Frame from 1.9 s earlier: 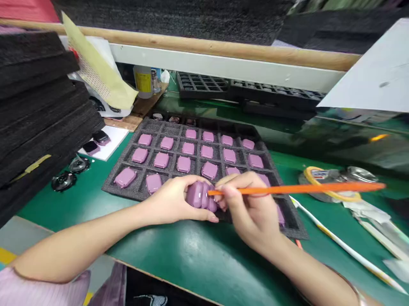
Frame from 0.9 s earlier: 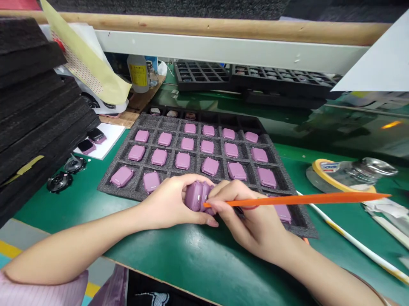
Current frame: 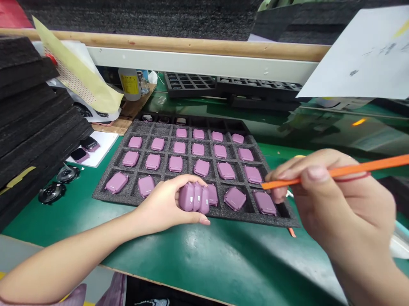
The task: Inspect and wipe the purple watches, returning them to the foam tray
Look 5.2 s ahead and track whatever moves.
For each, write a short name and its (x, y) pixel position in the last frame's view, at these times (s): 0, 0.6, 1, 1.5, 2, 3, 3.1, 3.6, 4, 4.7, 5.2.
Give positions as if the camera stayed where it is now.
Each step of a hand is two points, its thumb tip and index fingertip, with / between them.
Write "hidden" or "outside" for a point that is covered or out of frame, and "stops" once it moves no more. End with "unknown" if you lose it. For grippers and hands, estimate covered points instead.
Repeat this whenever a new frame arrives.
orange plastic stick: (345, 171) (314, 232) stops
small white wipe: hidden (345, 216) (391, 240) (375, 160) (229, 181) (188, 207) (189, 202) (199, 192) (188, 199) (190, 206) (192, 200)
purple watch body: (204, 200) (203, 196) (200, 194) (203, 196) (205, 199) (198, 190) (197, 186) (203, 202) hidden hidden hidden
purple watch body: (197, 197) (194, 193) (193, 192) (195, 192) (197, 197) (191, 193) (191, 191) (195, 199) (189, 192) (192, 193) (193, 193)
left hand: (212, 226)/(206, 188) (214, 213)/(202, 183) (211, 212)/(198, 180) (214, 210)/(201, 181) (215, 225)/(205, 188) (209, 219)/(206, 189) (210, 219)/(205, 191) (212, 221)/(205, 190) (209, 222)/(204, 195) (208, 219)/(207, 191) (211, 219)/(206, 193)
right hand: (299, 164)/(285, 179) (326, 209)/(335, 223) (393, 223)/(391, 222) (375, 162)/(373, 159) (237, 184)/(230, 180) (194, 196)/(191, 200) (194, 196)/(192, 201) (198, 191)/(198, 192) (193, 197)/(189, 201) (196, 199)/(194, 205) (199, 196)/(196, 201)

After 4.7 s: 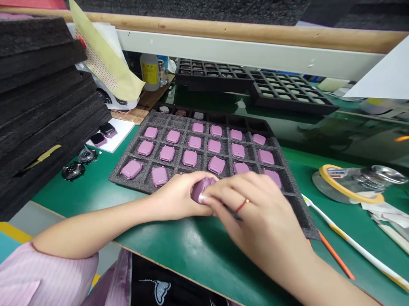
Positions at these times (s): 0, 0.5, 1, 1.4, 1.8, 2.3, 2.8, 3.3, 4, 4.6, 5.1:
small white wipe: (203, 198) (205, 193) (221, 186) (210, 202) (261, 173) (351, 221) stops
crumpled white cloth: (387, 213) (387, 213) (387, 213) (387, 213) (387, 213) (387, 213) (371, 201) (215, 195) (215, 178) (219, 178) (232, 175)
purple watch body: hidden hidden (218, 197) (218, 196) (218, 195) (216, 190) (216, 191) (219, 185) (218, 195) stops
purple watch body: (204, 186) (205, 187) (211, 192) (211, 187) (211, 191) (208, 187) (208, 187) (210, 184) (210, 192) stops
left hand: (219, 214)/(220, 187) (223, 214)/(219, 188) (227, 221)/(219, 185) (226, 218)/(219, 186) (224, 219)/(219, 185) (226, 210)/(215, 178) (226, 209)/(215, 177) (224, 220)/(221, 185) stops
right hand: (211, 192)/(208, 198) (214, 190)/(210, 194) (224, 187)/(222, 188) (216, 193)/(212, 197) (265, 172)/(267, 172) (393, 217)/(378, 222) (395, 192)/(407, 195) (226, 199)/(217, 198) (218, 183)/(213, 185) (223, 182)/(218, 183) (235, 178)/(231, 179)

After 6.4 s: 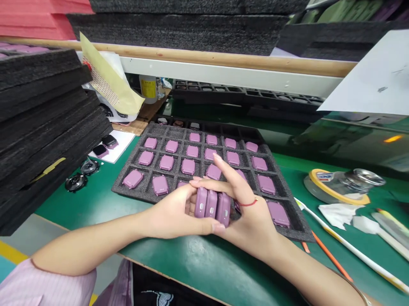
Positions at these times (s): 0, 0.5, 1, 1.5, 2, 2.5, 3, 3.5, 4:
purple watch body: (223, 209) (229, 213) (229, 215) (224, 215) (220, 217) (224, 220) (227, 213) (220, 216) (205, 202)
purple watch body: (212, 206) (218, 209) (218, 210) (213, 209) (208, 215) (213, 219) (216, 208) (208, 215) (191, 204)
purple watch body: (201, 203) (205, 207) (205, 205) (201, 208) (196, 216) (201, 220) (204, 205) (196, 214) (181, 203)
left hand: (229, 227)/(222, 200) (232, 259)/(228, 208) (225, 216)/(224, 206) (230, 232)/(226, 210) (228, 237)/(228, 204) (224, 230)/(237, 213) (234, 245)/(216, 180) (229, 240)/(229, 203) (200, 175)/(222, 192)
right hand: (195, 215)/(216, 156) (194, 220)/(216, 159) (196, 218)/(221, 161) (195, 220)/(216, 167) (244, 183)/(230, 157) (196, 230)/(202, 166) (198, 217)/(223, 158) (266, 212)/(271, 177) (203, 215)/(214, 213)

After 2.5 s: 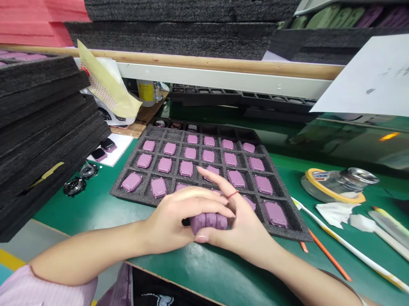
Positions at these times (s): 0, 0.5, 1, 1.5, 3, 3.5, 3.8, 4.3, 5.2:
purple watch body: (221, 222) (224, 214) (218, 218) (202, 204) (200, 208) (199, 208) (197, 212) (201, 206) (208, 197)
purple watch body: (211, 221) (213, 210) (206, 217) (189, 207) (183, 211) (183, 211) (183, 204) (181, 204) (187, 199)
purple watch body: (199, 223) (202, 207) (194, 216) (179, 206) (175, 212) (175, 212) (176, 205) (173, 204) (178, 200)
left hand: (222, 232)/(234, 214) (231, 247)/(214, 182) (226, 242)/(226, 205) (197, 178)/(219, 194) (190, 177)/(217, 199) (195, 182)/(216, 200) (198, 188)/(207, 210) (194, 179)/(210, 207) (201, 181)/(205, 201)
right hand: (194, 232)/(199, 169) (196, 220)/(219, 161) (260, 213)/(263, 179) (201, 217)/(211, 215) (228, 208)/(246, 168) (238, 249)/(200, 234) (191, 229)/(191, 192) (198, 219)/(201, 186) (208, 205)/(207, 177)

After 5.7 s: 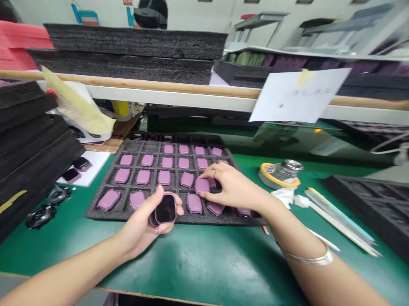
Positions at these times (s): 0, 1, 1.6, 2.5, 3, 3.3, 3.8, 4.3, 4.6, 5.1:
purple watch body: (203, 186) hidden hidden hidden (197, 193) stops
purple watch body: (166, 209) (172, 213) (170, 214) (172, 218) (194, 182) (204, 186) (197, 186) stops
purple watch body: (154, 216) (158, 221) (156, 222) (158, 222) (159, 208) (161, 215) (173, 210) (172, 212) stops
left hand: (168, 185)/(180, 204) (166, 186)/(190, 206) (163, 186)/(190, 204) (167, 190)/(183, 211) (180, 197)/(179, 206) (169, 183)/(173, 213) (170, 186)/(184, 207) (166, 185)/(192, 203) (164, 186)/(192, 204) (167, 187)/(191, 208)
right hand: (200, 191)/(197, 178) (179, 222)/(183, 187) (190, 209)/(187, 182) (171, 232)/(168, 201) (191, 194)/(191, 176) (202, 190)/(204, 176) (174, 223)/(179, 220) (215, 172)/(217, 177) (205, 182)/(206, 178) (203, 231)/(176, 229)

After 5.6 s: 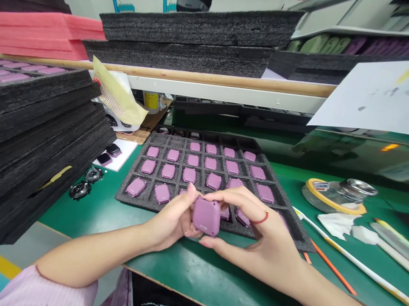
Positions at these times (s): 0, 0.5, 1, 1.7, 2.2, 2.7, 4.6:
purple watch body: (234, 197) (234, 197) (234, 197) (177, 142) (156, 141) stops
purple watch body: (235, 184) (235, 184) (235, 184) (176, 137) (162, 134) (176, 143) (176, 143)
purple watch body: (207, 216) (216, 204) (236, 186) (179, 136) (165, 132) hidden hidden
left hand: (204, 185)/(215, 211) (203, 182)/(212, 207) (210, 189)/(210, 210) (218, 201)/(208, 218) (218, 203)/(207, 217) (229, 218)/(211, 225) (214, 213)/(209, 220)
right hand: (200, 231)/(203, 200) (218, 209)/(217, 185) (233, 197)/(225, 172) (174, 139)/(176, 134) (158, 135)/(161, 130) unknown

